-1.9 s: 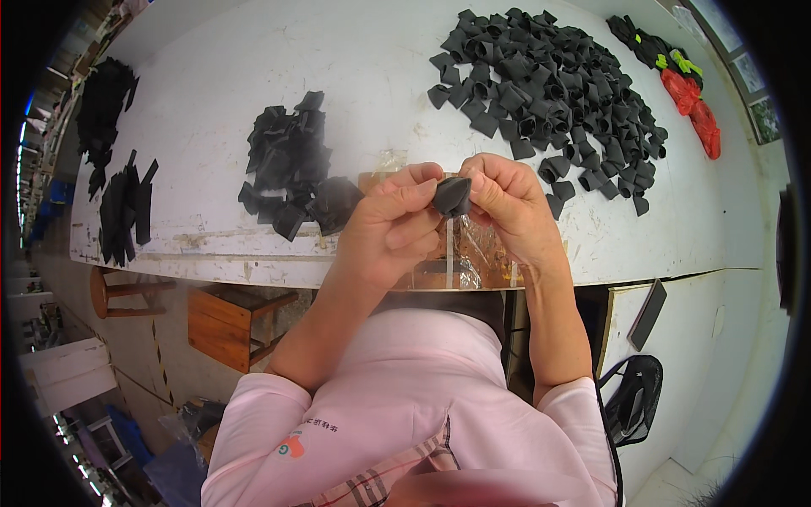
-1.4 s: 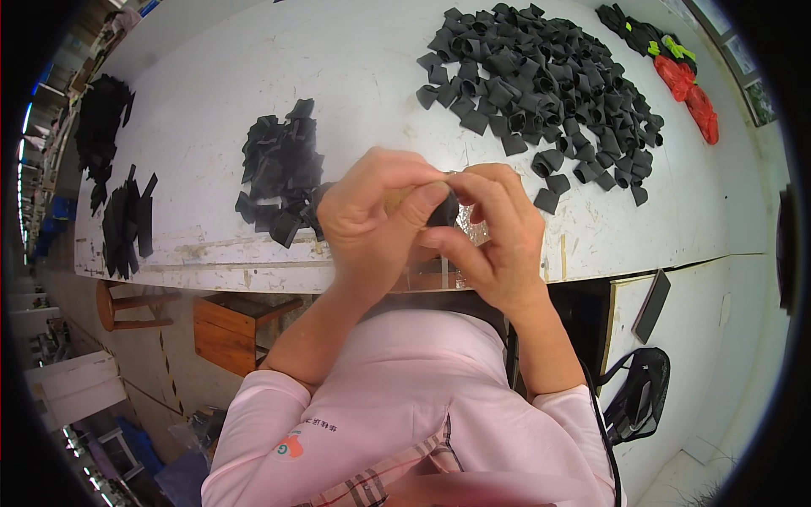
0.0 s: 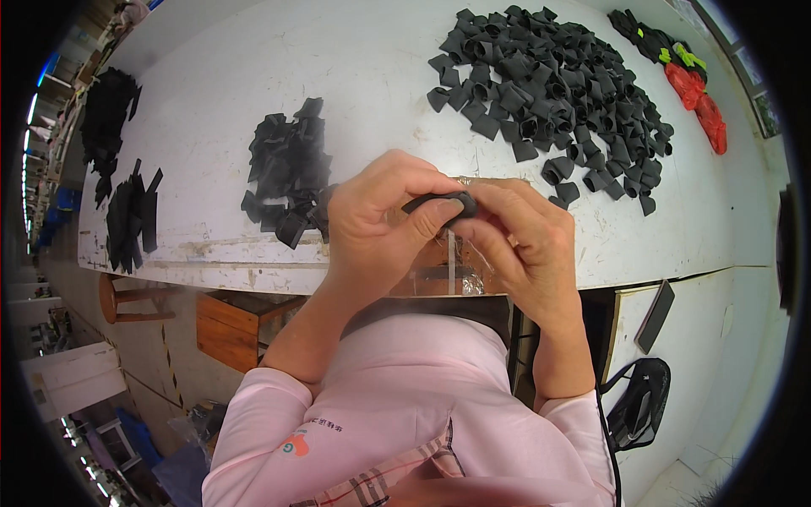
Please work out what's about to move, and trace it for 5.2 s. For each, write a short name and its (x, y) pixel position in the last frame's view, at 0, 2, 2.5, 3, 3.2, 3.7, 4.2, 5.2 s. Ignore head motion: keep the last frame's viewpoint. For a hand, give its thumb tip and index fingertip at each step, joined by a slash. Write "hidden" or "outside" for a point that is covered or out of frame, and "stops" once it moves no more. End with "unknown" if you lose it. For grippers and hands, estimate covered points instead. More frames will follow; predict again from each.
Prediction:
small dark gray fabric sleeve: hidden (432, 274) (430, 250) (436, 238) (437, 255) (451, 201) (450, 215) (431, 190)
left hand: (450, 207)/(452, 188) (398, 266)/(407, 249) (413, 260)/(411, 260) (414, 242)/(409, 228) (427, 256)/(423, 235) (415, 199)/(426, 176) (418, 207)/(428, 188) (383, 181)/(400, 170)
right hand: (466, 224)/(471, 190) (442, 238)/(435, 243) (440, 251)/(448, 240) (439, 246)/(446, 240) (449, 247)/(448, 249) (473, 177)/(469, 206) (468, 185)/(454, 206) (450, 214)/(463, 195)

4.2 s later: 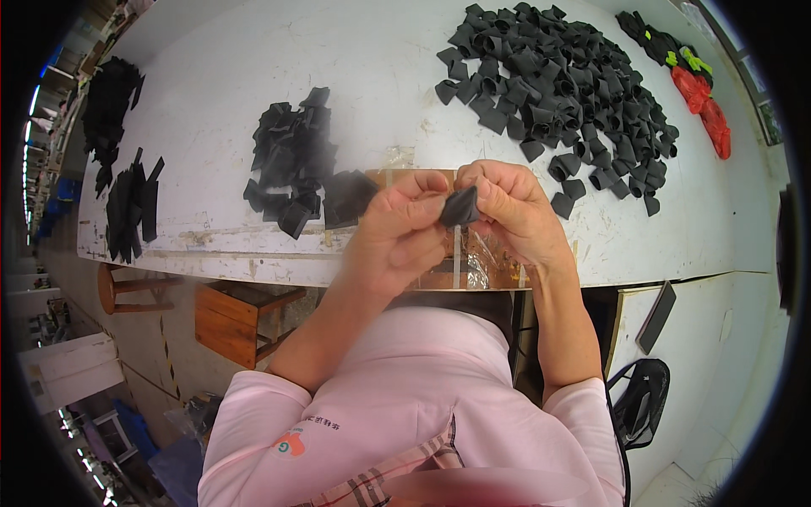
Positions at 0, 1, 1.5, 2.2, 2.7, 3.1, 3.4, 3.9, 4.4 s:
small dark gray fabric sleeve: (460, 207) (444, 180) (446, 193) hidden hidden hidden hidden hidden hidden
small dark gray fabric sleeve: (352, 196) (352, 196) (352, 196) (364, 181) (435, 248) (442, 240) (436, 245) (439, 233) (446, 247)
left hand: (429, 197)/(439, 178) (395, 168)/(413, 157) (449, 197)/(452, 183) (373, 189)/(362, 181) (417, 229)/(429, 227) (427, 239)/(434, 237) (428, 237)/(431, 235) (430, 230)/(428, 220) (430, 232)/(434, 223)
right hand: (480, 175)/(465, 197) (461, 204)/(476, 186) (471, 204)/(471, 197) (469, 235)/(460, 244) (435, 258)/(449, 243) (459, 251)/(463, 241) (450, 256)/(456, 243) (455, 240)/(460, 230) (471, 232)/(469, 255)

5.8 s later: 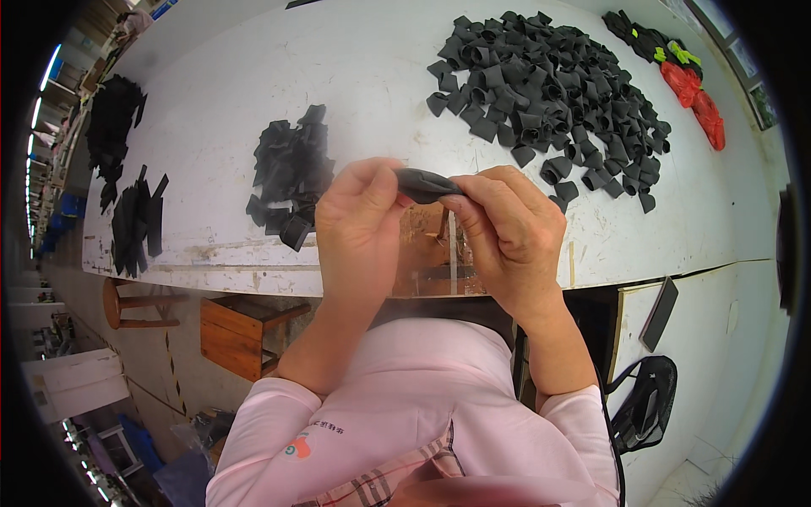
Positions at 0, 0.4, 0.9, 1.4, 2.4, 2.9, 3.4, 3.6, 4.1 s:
small dark gray fabric sleeve: (427, 185) (439, 191) (434, 201) (465, 191) hidden hidden hidden hidden hidden
small dark gray fabric sleeve: (336, 211) (336, 211) (336, 211) (336, 211) (396, 242) (411, 245) (405, 247) (410, 237) (428, 245)
left hand: (385, 176)/(400, 167) (427, 186)/(428, 170) (437, 189)/(434, 189) (461, 186)/(459, 184) (393, 243)/(404, 239) (416, 250)/(419, 244) (423, 251)/(420, 247) (412, 239)/(408, 233) (420, 234)/(423, 220)
right hand: (454, 202)/(462, 190) (463, 203)/(462, 196) (452, 207)/(452, 194) (468, 198)/(473, 192) (430, 243)/(420, 245) (451, 233)/(437, 239) (434, 257)/(439, 242) (440, 249)/(441, 240) (464, 234)/(463, 251)

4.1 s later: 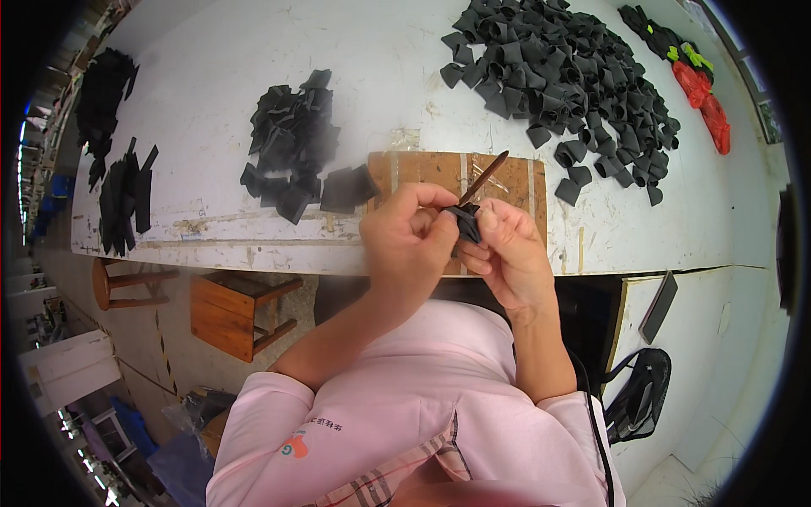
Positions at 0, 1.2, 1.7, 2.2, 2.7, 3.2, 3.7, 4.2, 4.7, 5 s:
small dark gray fabric sleeve: (465, 223) (527, 174) (519, 164) (510, 152) (506, 166) (493, 157) (476, 142) (476, 155) (456, 168) hidden
small dark gray fabric sleeve: (350, 188) (350, 188) (350, 188) (350, 188) (350, 188) (350, 188) (350, 188) (350, 188) (350, 188) (325, 194)
left hand: (439, 210)/(444, 194) (491, 166)/(503, 147) (483, 161)/(498, 148) (490, 167)/(497, 148) (497, 164)/(499, 154) (496, 168)/(495, 157) (413, 132)/(432, 129) (469, 162)/(470, 143) (482, 173)/(475, 159) (389, 172)/(372, 164)
right hand: (492, 212)/(489, 231) (486, 199)/(510, 162) (490, 176)/(499, 164) (488, 170)/(492, 158) (478, 181)/(490, 163) (479, 184)/(490, 159) (491, 176)/(498, 158) (495, 183)/(494, 168) (501, 167)/(507, 166) (616, 79)/(595, 79)

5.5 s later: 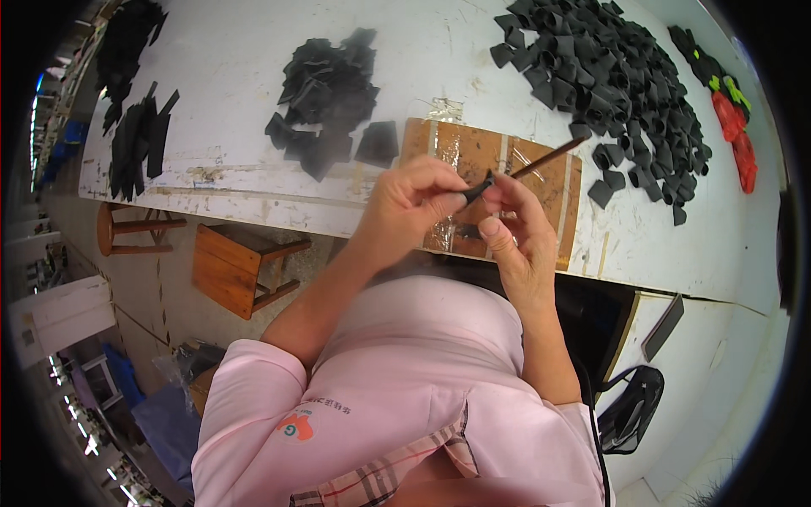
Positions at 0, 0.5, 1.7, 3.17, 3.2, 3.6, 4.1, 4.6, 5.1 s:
small dark gray fabric sleeve: (475, 191) (509, 234) (501, 204) (574, 140) (567, 137) (554, 166) (578, 162) (549, 145) (563, 139)
left hand: (455, 197)/(459, 187) (497, 217)/(495, 217) (488, 203)/(493, 182) (507, 118)/(535, 109) (503, 112)/(533, 103) (507, 142)/(521, 129) (549, 151)/(561, 132) (489, 124)/(503, 116) (552, 142)/(555, 127)
right hand: (488, 212)/(497, 189) (526, 217)/(521, 210) (513, 204)/(509, 201) (583, 134)/(561, 163) (576, 131)/(557, 161) (561, 137)/(544, 171) (526, 188)/(564, 150) (546, 161)/(555, 149) (549, 156)/(555, 143)

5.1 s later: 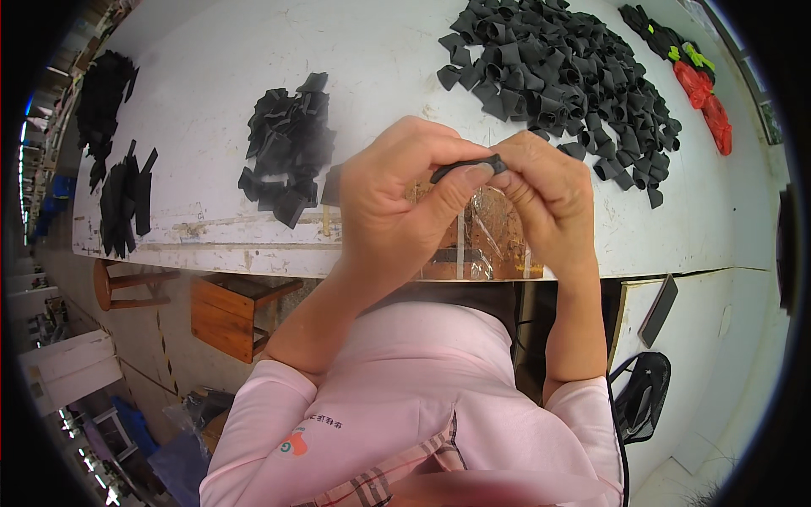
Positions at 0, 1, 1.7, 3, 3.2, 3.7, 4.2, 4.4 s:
small dark gray fabric sleeve: (470, 167) (497, 159) hidden hidden hidden hidden hidden hidden
small dark gray fabric sleeve: (332, 185) (332, 185) (418, 225) (424, 269) (423, 280) (433, 284) (449, 270) (447, 267)
left hand: (476, 166)/(479, 150) (453, 182)/(443, 177) (391, 229)/(394, 227) (437, 275)/(433, 267) (432, 274)/(427, 274) (438, 267)/(434, 266) (438, 265)/(440, 260) (445, 266)/(444, 264)
right hand: (486, 177)/(488, 162) (505, 167)/(513, 166) (452, 228)/(445, 233) (431, 280)/(448, 265) (438, 275)/(443, 267) (450, 258)/(455, 261) (471, 252)/(471, 253) (450, 271)/(461, 260)

